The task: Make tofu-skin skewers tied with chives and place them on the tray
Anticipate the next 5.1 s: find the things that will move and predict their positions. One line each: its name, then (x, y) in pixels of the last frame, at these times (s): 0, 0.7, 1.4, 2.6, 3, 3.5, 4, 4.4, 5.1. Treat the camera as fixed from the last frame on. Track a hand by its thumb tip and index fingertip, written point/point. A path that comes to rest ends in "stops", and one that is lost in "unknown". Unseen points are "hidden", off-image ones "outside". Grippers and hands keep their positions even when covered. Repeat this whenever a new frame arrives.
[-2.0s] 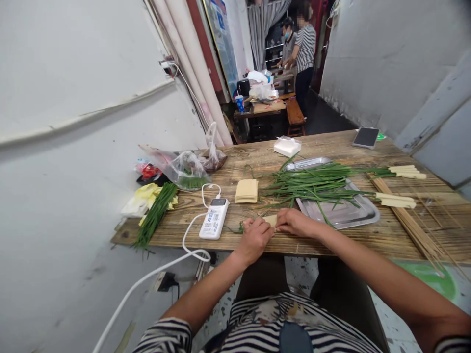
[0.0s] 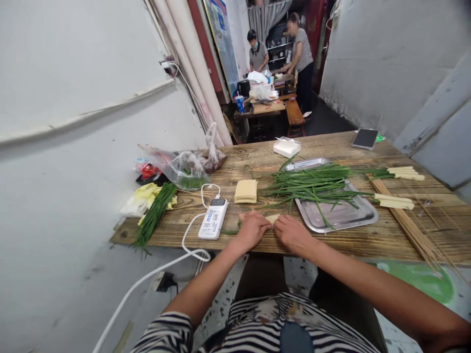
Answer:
tofu-skin sheet: (272, 219) (269, 220) (272, 220) (271, 225) (269, 228) stops
small bunch of chives: (238, 228) (239, 227) (240, 225) (241, 234) (239, 235) (238, 234) (238, 236) (237, 238) (235, 240)
left hand: (271, 224)/(271, 231) (270, 231)/(271, 225) (267, 232)/(271, 221) (268, 234)/(271, 236) (268, 237)/(272, 241) stops
right hand: (275, 233)/(275, 231) (275, 230)/(277, 229) (279, 238)/(270, 225) (277, 233)/(274, 233) (280, 231)/(266, 227) (288, 236)/(269, 227) (276, 241)/(277, 243) stops

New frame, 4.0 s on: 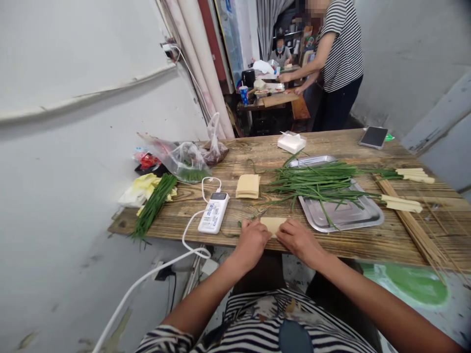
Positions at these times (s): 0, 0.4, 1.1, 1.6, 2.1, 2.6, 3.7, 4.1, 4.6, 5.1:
left hand: (272, 235)/(270, 242) (271, 238)/(272, 236) (272, 236)/(272, 239) (269, 241)/(272, 238) (268, 241)/(272, 237) (267, 237)/(270, 238) (269, 234)/(272, 236) (269, 233)/(272, 237) (267, 239)/(271, 230) (274, 260)/(272, 236)
right hand: (277, 238)/(278, 240) (276, 235)/(282, 243) (276, 235)/(281, 242) (277, 236)/(278, 242) (277, 235)/(280, 242) (277, 235)/(281, 239) (280, 238)/(278, 237) (269, 259)/(269, 238) (267, 255)/(270, 235) (264, 262)/(269, 234)

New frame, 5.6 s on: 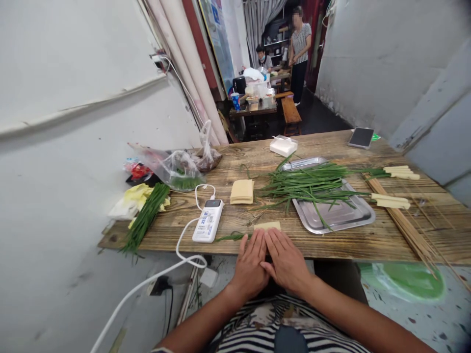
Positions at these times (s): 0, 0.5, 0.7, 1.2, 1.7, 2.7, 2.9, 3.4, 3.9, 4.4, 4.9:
small bunch of chives: (237, 236) (235, 237) (235, 236) (234, 232) (234, 232) (231, 229) (231, 229) (231, 229) (233, 227) (231, 229) (231, 234)
skewer with tofu-skin chive rolls: (391, 201) (391, 201) (391, 201) (391, 201) (391, 201) (391, 201) (391, 201) (397, 204) (341, 228) (278, 254) (278, 249)
left hand: (267, 259)/(269, 237) (269, 255)/(269, 232) (270, 254)/(269, 231) (274, 244)/(269, 222) (271, 239)/(268, 221) (259, 227)/(268, 221) (259, 225)/(265, 222) (261, 224)/(268, 221) (264, 224)/(270, 222) (264, 225)/(271, 223) (267, 224)/(270, 226)
right hand: (261, 262)/(265, 235) (262, 254)/(264, 231) (262, 252)/(264, 229) (281, 229)/(276, 210) (273, 239)/(266, 225) (408, 268)/(402, 253) (429, 243)/(420, 238) (420, 222)/(410, 222) (434, 278)/(429, 255) (304, 271)/(293, 265) (299, 264)/(291, 258)

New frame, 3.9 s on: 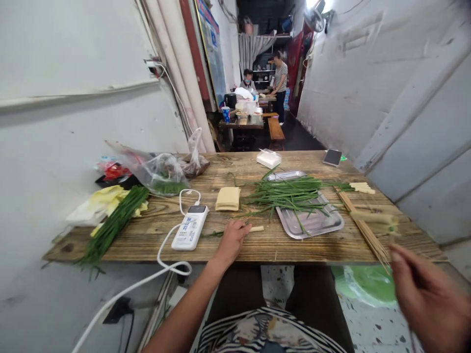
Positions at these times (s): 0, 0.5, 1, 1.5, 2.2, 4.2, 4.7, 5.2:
skewer with tofu-skin chive rolls: (317, 231) (262, 256) (261, 252) (262, 249) (262, 248) (261, 247) (259, 244) (258, 238)
right hand: (383, 266)/(379, 248) (285, 271)/(275, 267) (281, 266)/(273, 262) (281, 263)/(272, 256) (281, 262)/(273, 256) (280, 260)/(272, 255) (277, 252)/(272, 258) (275, 245)/(269, 248)

